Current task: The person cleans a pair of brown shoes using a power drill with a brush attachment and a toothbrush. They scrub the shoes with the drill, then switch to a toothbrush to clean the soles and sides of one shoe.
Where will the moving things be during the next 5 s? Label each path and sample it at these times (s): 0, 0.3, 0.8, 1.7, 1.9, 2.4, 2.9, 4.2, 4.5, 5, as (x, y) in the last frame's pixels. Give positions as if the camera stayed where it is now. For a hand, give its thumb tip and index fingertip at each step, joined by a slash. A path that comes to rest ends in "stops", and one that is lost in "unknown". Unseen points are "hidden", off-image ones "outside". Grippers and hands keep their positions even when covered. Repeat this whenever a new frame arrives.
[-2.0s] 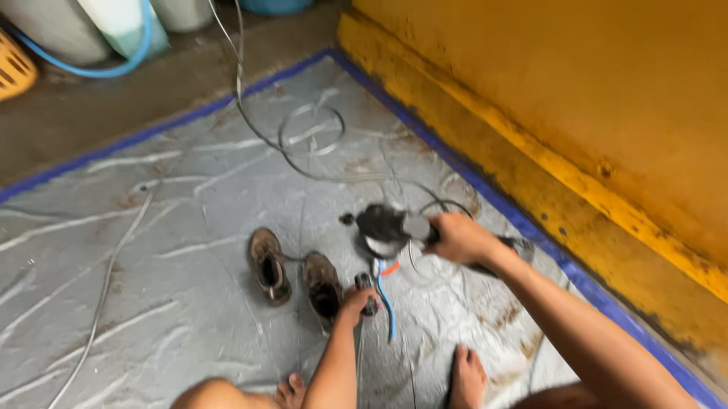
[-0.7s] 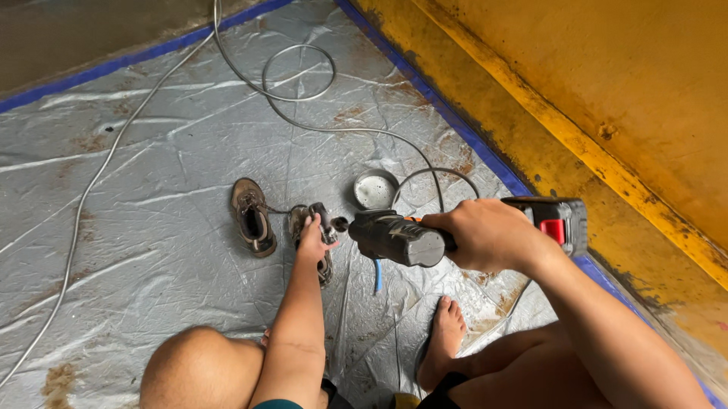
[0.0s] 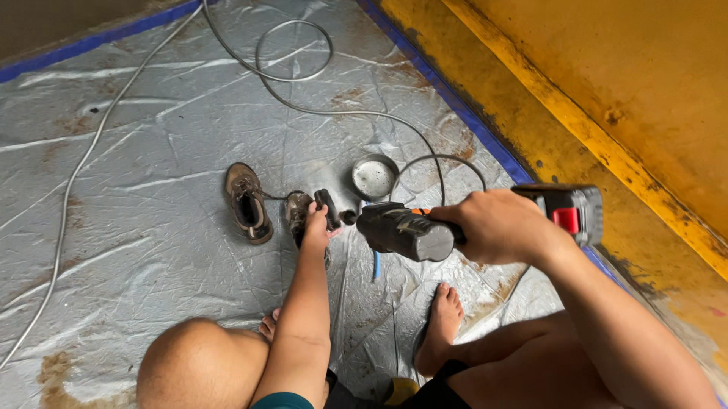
black cordless pressure washer gun: (421, 232) (423, 233) (422, 226) (406, 202) (387, 209) (376, 202) (398, 216) (390, 230) (413, 223) (436, 213)
brown shoe: (298, 222) (298, 222) (298, 222) (306, 242) (301, 242) (304, 231) (311, 213) (307, 219) (319, 216) (327, 214)
black scrub brush: (326, 209) (333, 213) (353, 228) (350, 236) stops
left hand: (324, 206)/(317, 202) (325, 212)/(322, 205) (365, 237)/(347, 233) (306, 241)/(309, 233) (307, 244)/(303, 234) (306, 215)/(308, 215) (313, 198)/(312, 195) (313, 204)/(323, 201) (336, 195)/(345, 192) (338, 193)/(351, 191)
right hand: (458, 240)/(440, 234) (456, 237)/(439, 230) (449, 238)/(438, 225) (430, 220)/(426, 197) (410, 229)/(410, 206) (403, 217)/(393, 196) (436, 229)/(422, 217) (434, 235)/(414, 230) (463, 236)/(440, 225) (474, 231)/(459, 222)

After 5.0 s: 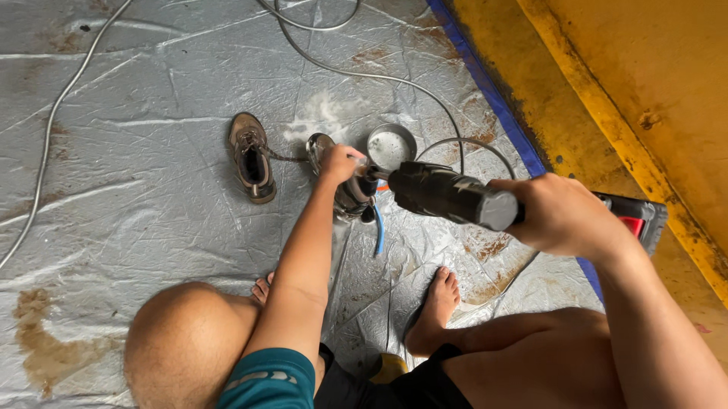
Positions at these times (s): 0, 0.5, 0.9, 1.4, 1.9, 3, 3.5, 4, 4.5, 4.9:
black cordless pressure washer gun: (466, 198) (451, 186) (445, 179) (437, 188) (457, 192) (394, 218) (360, 244) (369, 224) (368, 241) (359, 248)
brown shoe: (342, 182) (328, 180) (319, 174) (311, 168) (332, 159) (325, 165) (320, 164) (321, 138) (316, 145) (296, 147)
left hand: (349, 160)/(363, 160) (319, 177)/(327, 169) (306, 174)/(321, 159) (297, 179)/(308, 153) (362, 181)/(359, 167) (328, 171)/(333, 155) (323, 160)/(298, 156) (318, 154)/(307, 148) (312, 178)/(303, 161) (318, 144)/(271, 147)
right hand: (506, 223)/(490, 210) (477, 217)/(487, 199) (471, 214)/(492, 195) (464, 213)/(467, 197) (499, 212)/(479, 185) (435, 233)/(425, 224) (382, 257)/(376, 250) (399, 244)/(388, 230) (393, 254)/(383, 244) (381, 256)/(371, 246)

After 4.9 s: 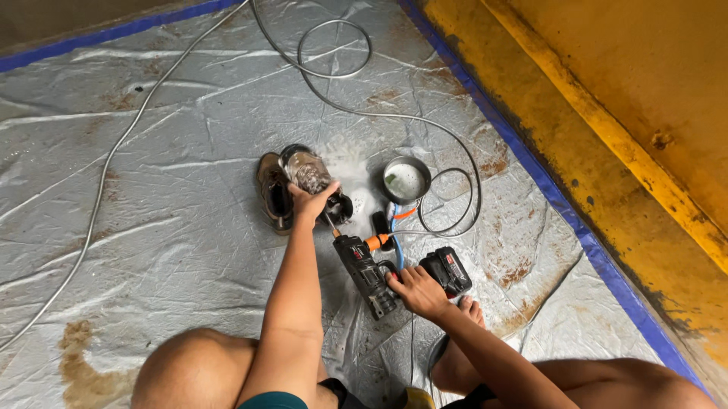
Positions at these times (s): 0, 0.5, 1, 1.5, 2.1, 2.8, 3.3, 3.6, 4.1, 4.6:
black cordless pressure washer gun: (375, 275) (405, 248) (418, 239) (424, 237) (424, 239) (415, 236) (411, 238) stops
brown shoe: (314, 181) (318, 180) (317, 170) (336, 158) (344, 155) (331, 151) (342, 148) (348, 151) (346, 152) (320, 166)
left hand: (334, 177)/(291, 182) (332, 182)/(302, 188) (332, 174)/(291, 173) (346, 171)/(311, 147) (351, 171)/(322, 142) (344, 156)/(303, 151) (349, 162)/(320, 142) (354, 171)/(337, 143) (354, 169)/(338, 143) (329, 160)/(286, 175)
right hand: (397, 282)/(388, 273) (396, 271)/(407, 287) (416, 256)/(416, 268) (422, 251)/(423, 258) (421, 253)/(419, 257) (410, 254)/(408, 253) (403, 256)/(405, 258) stops

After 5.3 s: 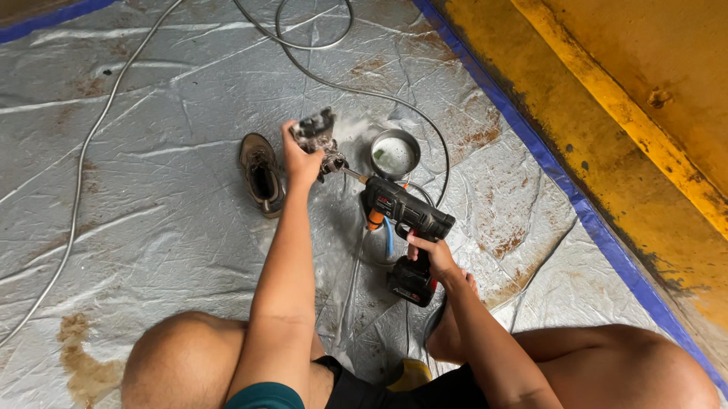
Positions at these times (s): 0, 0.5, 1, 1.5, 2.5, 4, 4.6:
brown shoe: (317, 140) (319, 135) (315, 143) (312, 153) (315, 158) (318, 151) (312, 150)
left hand: (321, 154)/(298, 123) (319, 149)/(299, 121) (316, 156)/(295, 130) (316, 159)/(292, 134) (319, 161)/(282, 152) (319, 154)/(301, 127) (311, 154)/(282, 131)
right hand: (406, 237)/(407, 239) (399, 239)/(403, 239) (397, 240)/(408, 249) (426, 241)/(425, 232) (446, 223)/(434, 208) (445, 225)/(429, 214) (455, 222)/(438, 214)

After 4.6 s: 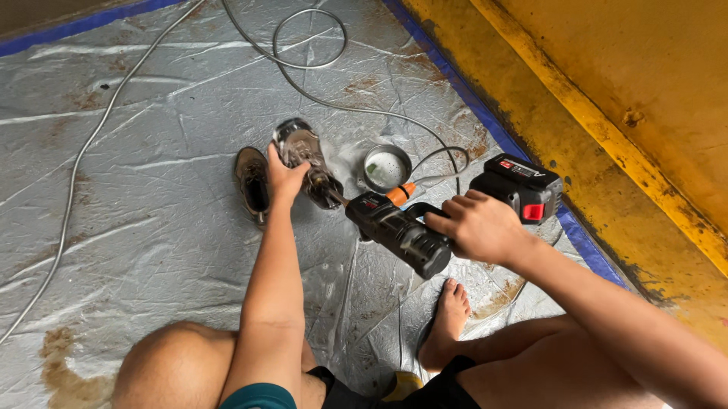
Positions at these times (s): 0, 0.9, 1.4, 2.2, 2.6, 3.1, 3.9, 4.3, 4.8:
black cordless pressure washer gun: (407, 232) (408, 236) (426, 225) (420, 204) (421, 198) (420, 190) (414, 199) (406, 216) (397, 224)
brown shoe: (308, 161) (314, 158) (319, 180) (314, 188) (322, 195) (322, 193) (324, 189) stops
left hand: (307, 165)/(279, 143) (312, 166)/(297, 146) (316, 173)/(286, 145) (303, 189)/(308, 187) (306, 184)/(310, 180) (322, 192)/(311, 196) (313, 192)/(307, 186) (313, 190)/(304, 189) (317, 189)/(303, 190)
right hand: (446, 229)/(430, 221) (449, 247)/(435, 231) (473, 240)/(444, 216) (459, 226)/(438, 199) (458, 221)/(438, 190) (451, 214)/(442, 189) (444, 214)/(438, 199) (437, 230)/(432, 217) (430, 235)/(425, 227)

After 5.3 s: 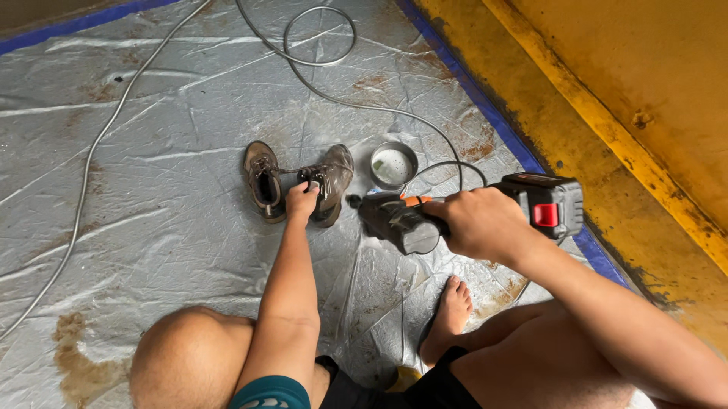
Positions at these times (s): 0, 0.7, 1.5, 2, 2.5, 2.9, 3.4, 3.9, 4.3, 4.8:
black cordless pressure washer gun: (409, 222) (420, 214) (425, 208) (431, 202) (423, 206) (411, 212) (414, 218) (419, 217) (417, 215) (417, 209)
brown shoe: (330, 184) (338, 183) (331, 185) (323, 186) (316, 190) (316, 188) (315, 189) (319, 192) stops
left hand: (318, 183)/(309, 180) (320, 192)/(326, 181) (319, 188)/(322, 181) (313, 182)/(315, 184) (315, 176)/(311, 180) (321, 178)/(311, 182) (330, 178)/(313, 183) (305, 177)/(298, 182) (315, 177)/(311, 176) (314, 180)/(310, 174)
right hand: (452, 229)/(436, 220) (465, 223)/(443, 209) (464, 218)/(451, 208) (462, 219)/(457, 206) (458, 226)/(446, 204) (450, 229)/(432, 211) (451, 229)/(441, 220) (459, 225)/(445, 218) (459, 225)/(440, 215) (462, 221)/(440, 206)

